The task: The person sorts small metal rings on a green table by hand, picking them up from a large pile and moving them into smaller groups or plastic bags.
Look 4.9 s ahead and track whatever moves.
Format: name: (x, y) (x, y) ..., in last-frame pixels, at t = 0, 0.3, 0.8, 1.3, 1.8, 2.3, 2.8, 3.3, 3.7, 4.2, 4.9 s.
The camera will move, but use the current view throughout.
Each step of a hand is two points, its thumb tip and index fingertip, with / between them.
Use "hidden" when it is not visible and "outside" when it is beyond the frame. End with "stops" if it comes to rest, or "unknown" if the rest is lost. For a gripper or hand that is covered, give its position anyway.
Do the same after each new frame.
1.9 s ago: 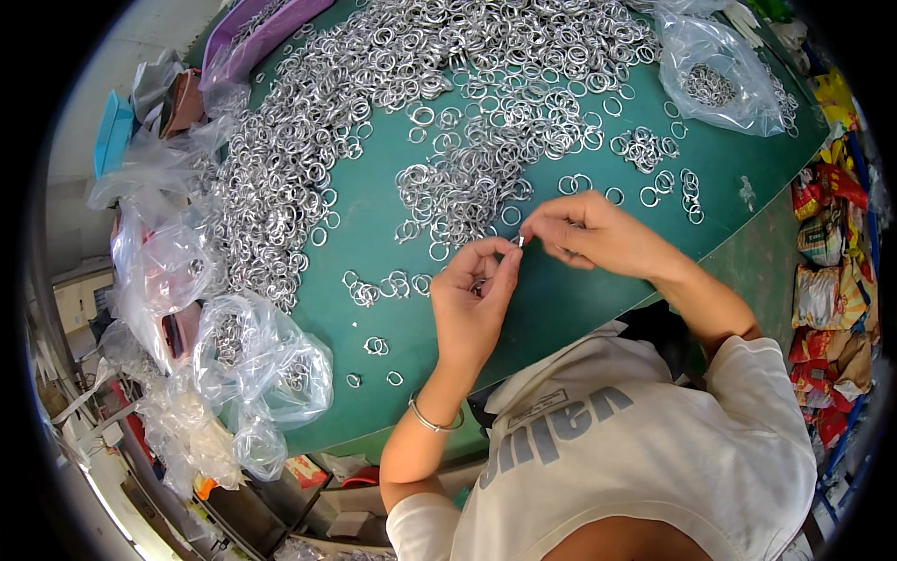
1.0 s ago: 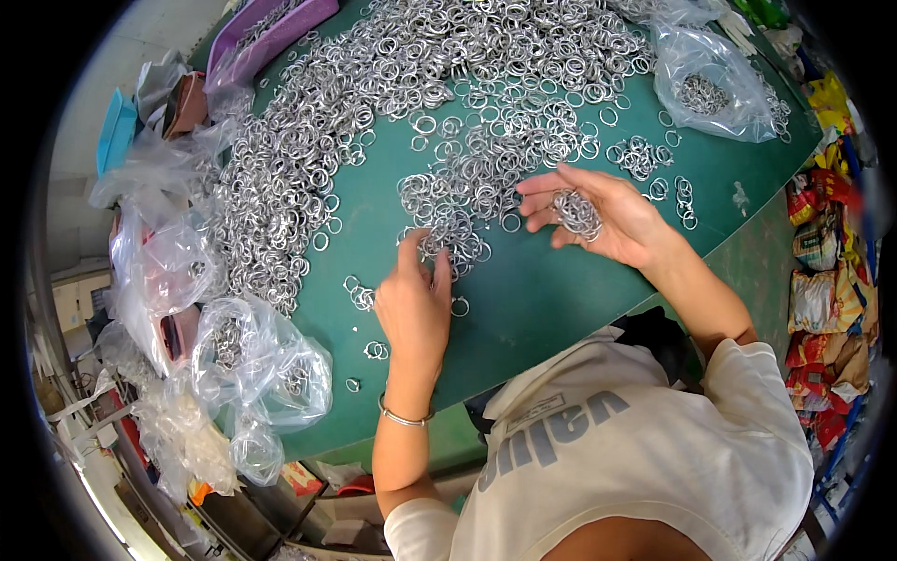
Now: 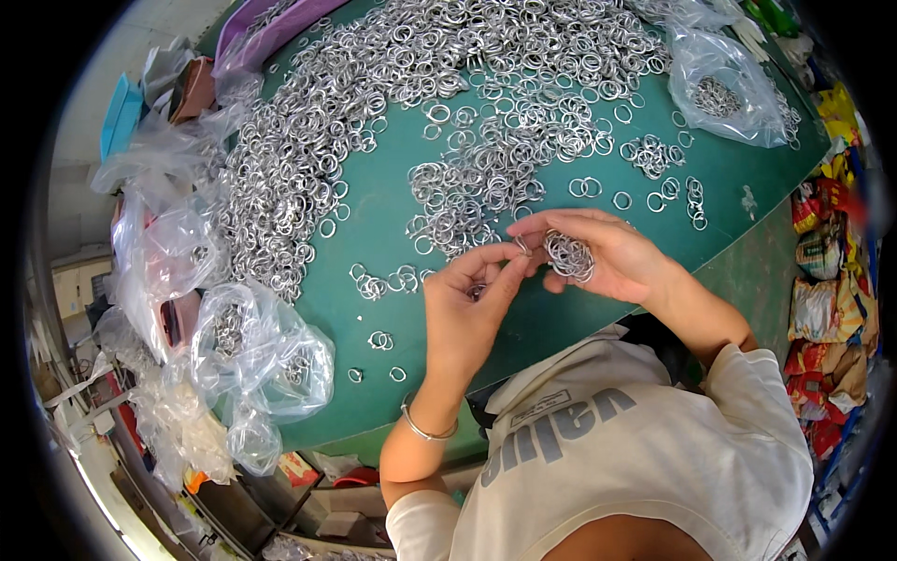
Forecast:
handful of silver rings: (568, 255) (575, 256) (596, 219) hidden hidden hidden hidden (571, 200) hidden hidden (613, 193)
single silver ring: (523, 247) (536, 266) hidden hidden hidden hidden hidden hidden hidden hidden hidden
left hand: (524, 263)/(518, 251) (515, 262)/(526, 256) (472, 244)/(451, 210) (389, 258)/(377, 247) (473, 270)/(464, 262) (472, 245)/(463, 222) (471, 264)/(465, 238) (467, 261)/(458, 242) (466, 280)/(461, 262) (456, 290)/(449, 268) (478, 276)/(468, 263)
right hand: (555, 212)/(515, 235) (550, 243)/(534, 259) (564, 206)/(540, 206) (553, 194)/(555, 188) (597, 194)/(584, 181) (506, 209)/(505, 198) (505, 208)/(504, 193) (534, 159)/(545, 195) (509, 268)/(500, 258) (524, 254)/(511, 235) (580, 200)/(578, 210)

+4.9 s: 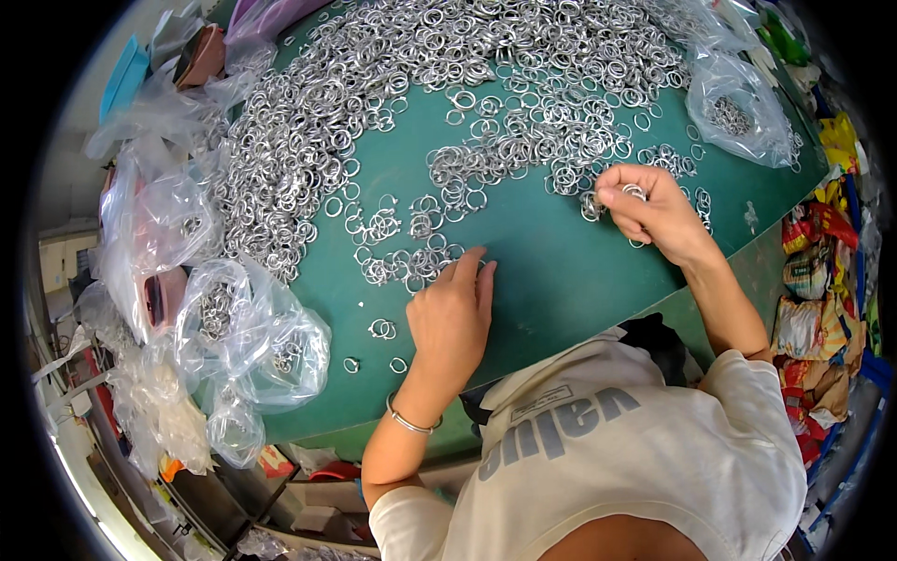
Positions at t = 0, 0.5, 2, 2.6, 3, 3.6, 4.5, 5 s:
handful of silver rings: (632, 195) (609, 222) hidden hidden (630, 195) (607, 195) (569, 194) (549, 222)
small cluster of linked silver rings: (591, 206) (564, 275) stops
left hand: (490, 268)/(481, 253) (492, 269)/(485, 253) (470, 182)/(457, 145) (467, 211)/(472, 213) (447, 232)/(447, 217) (426, 245)/(427, 232) (499, 251)/(491, 241) (499, 242)/(499, 242)
right hand: (600, 199)/(597, 209) (580, 228)/(577, 214) (561, 220)/(560, 197) (621, 186)/(622, 176) (600, 197)/(599, 207) (537, 261)/(541, 241) (530, 204)/(519, 203) (523, 238)/(505, 220)

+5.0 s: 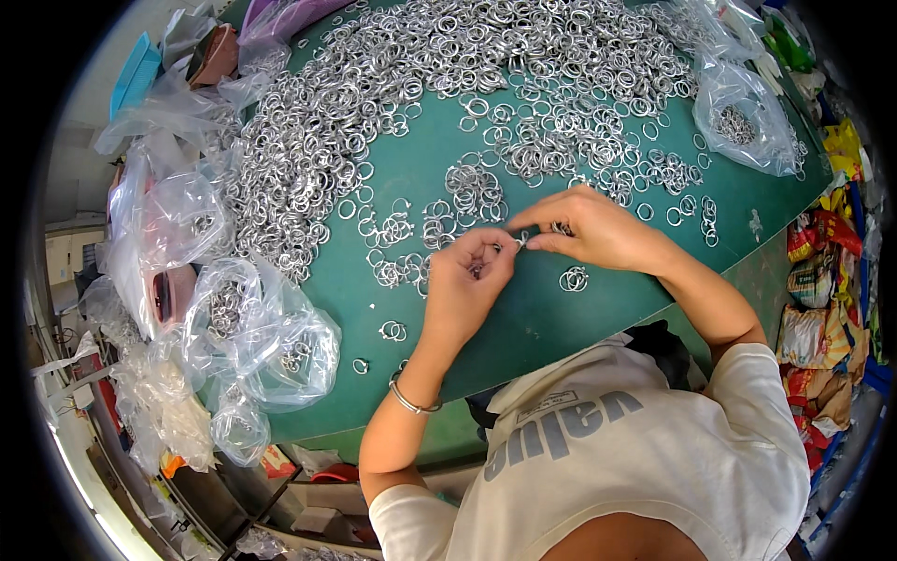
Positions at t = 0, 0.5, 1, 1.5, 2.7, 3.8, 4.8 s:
handful of silver rings: (559, 229) (574, 246) (579, 260) (585, 270) (594, 278) (580, 233) hidden
small bunch of silver rings: (476, 268) (491, 295) (478, 297) (487, 308) (488, 310) hidden (461, 308)
interlocked silver rings: (520, 240) (518, 246) (522, 267) (526, 268) (542, 295) (540, 227) hidden
left hand: (510, 247)/(510, 247) (499, 247)/(510, 253) (515, 276)/(527, 272) (523, 290)/(532, 271) (530, 282)/(532, 292) (497, 258)/(513, 260) (468, 268)/(475, 245)
right hand: (534, 244)/(516, 226) (540, 262)/(531, 273) (539, 275)/(535, 269) (544, 277)/(545, 274) (555, 295)/(560, 288) (551, 239)/(560, 231) (745, 105)/(743, 104)

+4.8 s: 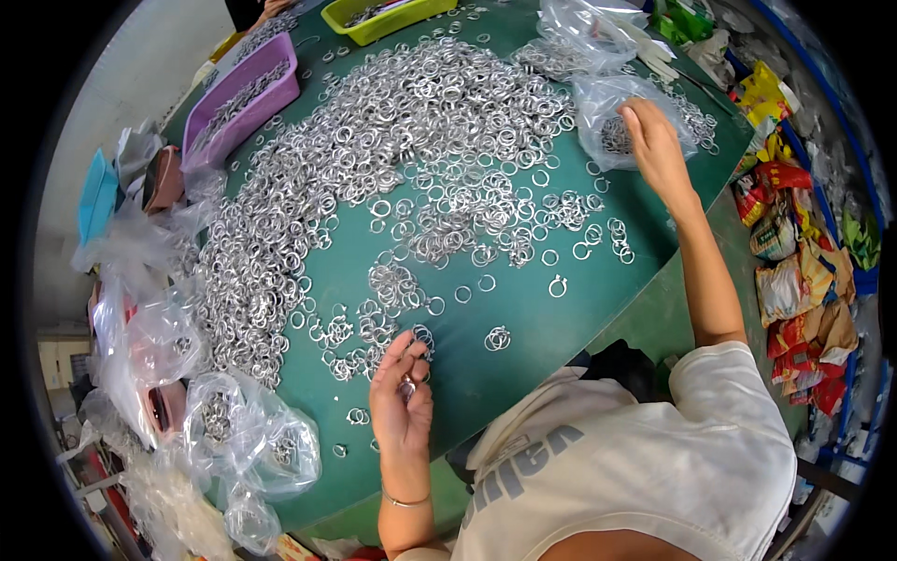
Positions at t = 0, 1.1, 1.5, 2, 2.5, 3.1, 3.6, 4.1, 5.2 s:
small bunch of silver rings: (406, 387) hidden hidden hidden hidden hidden (426, 376) (426, 370) hidden
tangled silver clasp rings: hidden hidden hidden hidden hidden (453, 295) (446, 328) (445, 332) (456, 356)
left hand: (404, 352)/(407, 330) (394, 352)/(400, 329) (403, 321)/(389, 304) (410, 327)/(401, 325) (405, 346)/(412, 351) (406, 345)/(417, 348) (409, 342)/(428, 337) (449, 344)/(440, 341) (439, 362)/(433, 353)
right hand: (624, 112)/(625, 111) (484, 218)/(474, 207) (449, 268)/(435, 264) (474, 254)/(446, 254) (424, 298)/(428, 289) (446, 283)/(450, 286) (440, 317)/(439, 318) (443, 329)/(436, 326) (449, 346)/(471, 366)

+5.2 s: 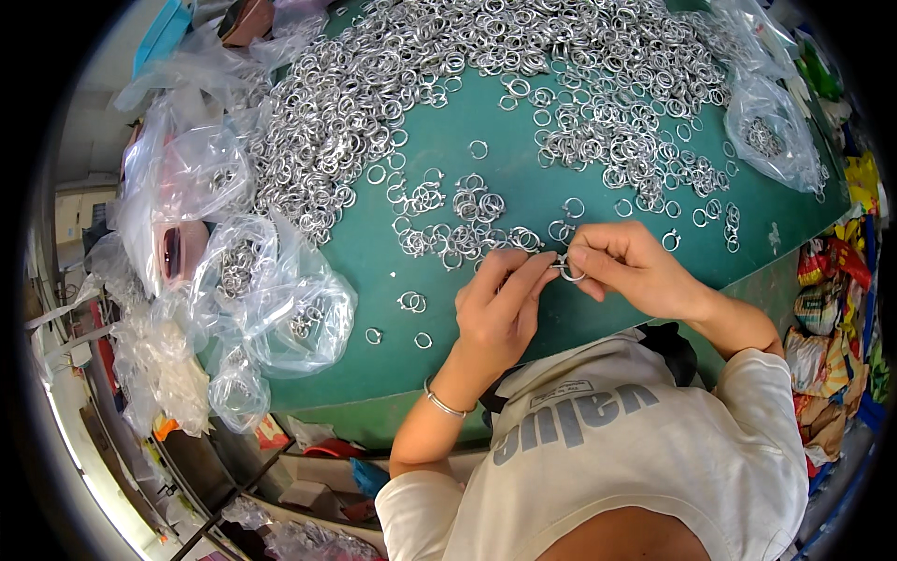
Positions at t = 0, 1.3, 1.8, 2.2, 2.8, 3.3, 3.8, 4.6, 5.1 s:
tangled silver clasp rings: (569, 266) (562, 260) (561, 265) (563, 264) (562, 282) (559, 273) (566, 281) (571, 288) (571, 288)
left hand: (543, 267)/(548, 253) (569, 286)/(560, 258) (548, 270)/(550, 269) (541, 285)/(540, 267) (550, 289)/(552, 279) (542, 283)/(548, 268) (553, 287)/(556, 288) (558, 283)/(566, 293) (547, 279)/(555, 297)
right hand: (570, 252)/(580, 284) (565, 273)/(582, 275) (559, 281)/(557, 269) (571, 266)/(572, 267) (569, 287)/(572, 274) (573, 272)/(573, 268) (578, 277)/(576, 276) (579, 279)/(575, 282) (578, 284)/(575, 282)

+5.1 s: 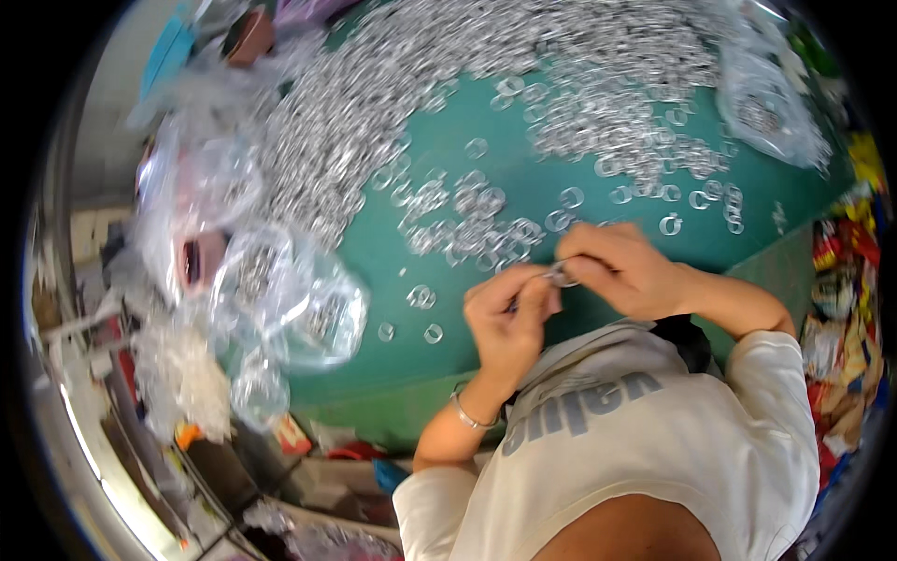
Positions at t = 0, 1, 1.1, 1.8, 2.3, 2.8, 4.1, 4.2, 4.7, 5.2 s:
small bunch of silver rings: hidden hidden hidden hidden hidden (528, 292) (540, 305) (545, 305) (531, 306) (516, 307)
tangled silver clasp rings: (561, 273) (607, 258) (613, 243) hidden hidden hidden hidden hidden hidden hidden
left hand: (537, 266)/(549, 284) (594, 253)/(592, 260) (592, 247)/(596, 238) (573, 265)/(577, 247) (529, 230)/(524, 212) (504, 252)/(541, 235) (527, 259)/(554, 263) (544, 264)/(565, 262) (570, 252)/(562, 242) (512, 267)/(516, 294)
right hand: (565, 268)/(563, 267) (623, 258)/(624, 254) (628, 239)/(629, 239) (819, 127)/(811, 121) (585, 215)/(582, 196) (580, 190)/(581, 186) (566, 216)/(549, 200) (564, 209)/(548, 193) (593, 173)/(599, 186) (567, 224)/(573, 201)

